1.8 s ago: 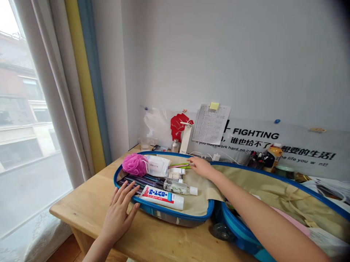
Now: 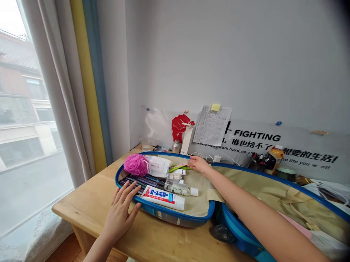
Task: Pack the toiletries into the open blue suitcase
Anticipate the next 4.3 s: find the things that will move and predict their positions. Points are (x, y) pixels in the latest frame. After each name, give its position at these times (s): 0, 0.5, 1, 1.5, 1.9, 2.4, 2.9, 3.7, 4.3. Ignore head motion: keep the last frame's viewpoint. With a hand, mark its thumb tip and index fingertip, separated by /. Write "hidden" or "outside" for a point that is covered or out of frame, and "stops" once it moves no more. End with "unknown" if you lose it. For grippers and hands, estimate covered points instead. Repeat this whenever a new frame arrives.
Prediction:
small blue bottle: (243, 201) (243, 201) (239, 200) (237, 199) (236, 177) (157, 175) (152, 175) (159, 177) (159, 177)

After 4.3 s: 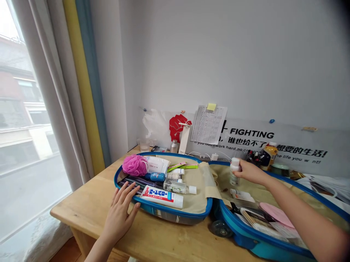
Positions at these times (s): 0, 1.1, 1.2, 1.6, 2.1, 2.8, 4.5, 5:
small white bottle: (242, 194) (242, 194) (242, 194) (242, 194) (242, 194) (236, 166) (173, 178) (173, 178)
flat white and orange packet: (246, 198) (246, 198) (246, 198) (246, 198) (246, 198) (246, 198) hidden (198, 166)

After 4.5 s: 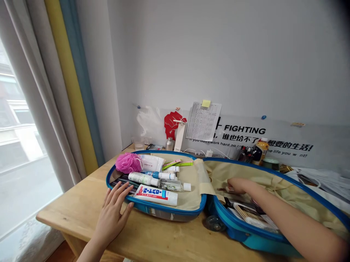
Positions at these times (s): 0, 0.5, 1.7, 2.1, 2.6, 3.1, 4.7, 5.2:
small brown hair clip: (221, 189) (221, 189) (220, 188) (218, 167) (184, 177) hidden hidden hidden
right hand: (222, 183)/(223, 180) (196, 165)/(190, 162) (216, 189)/(218, 187) (215, 171)/(216, 169) (182, 177)/(183, 175) (214, 183)/(217, 183) unknown

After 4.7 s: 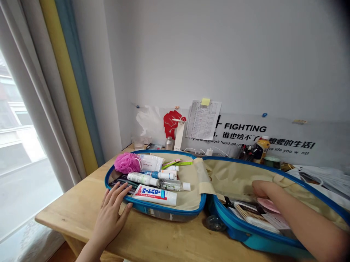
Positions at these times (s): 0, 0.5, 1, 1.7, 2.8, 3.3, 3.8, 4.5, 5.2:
small brown hair clip: hidden hidden hidden (198, 168) (182, 177) stops
pink round sponge in clear wrapper: (269, 205) (269, 205) (269, 205) (269, 205) (269, 205) hidden hidden (146, 160) (151, 161)

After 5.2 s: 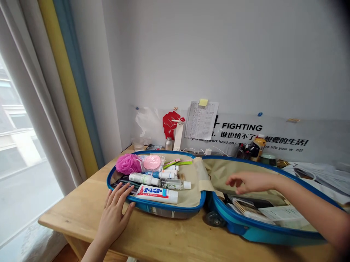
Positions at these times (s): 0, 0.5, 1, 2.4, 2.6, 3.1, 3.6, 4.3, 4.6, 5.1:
pack of cotton swabs: (245, 207) (223, 190) (205, 176) (148, 160) (146, 163) (152, 164) stops
black cylindrical case: (249, 202) (249, 202) (249, 202) (249, 202) (249, 202) (249, 202) (235, 198) (246, 203) (244, 200) (241, 157)

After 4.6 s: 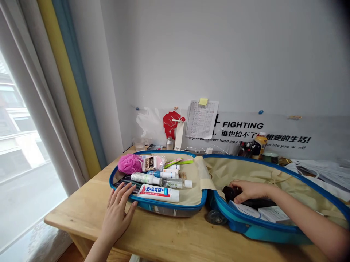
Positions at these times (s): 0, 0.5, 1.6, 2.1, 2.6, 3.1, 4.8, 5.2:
black cylindrical case: (245, 198) (241, 155) (169, 154) stops
white rectangular box: (275, 215) (275, 215) (275, 215) (275, 215) hidden hidden (131, 179) (131, 179)
right hand: (237, 201)/(234, 193) (236, 145)/(244, 140) (180, 158)/(179, 152) (206, 157)/(201, 155) unknown

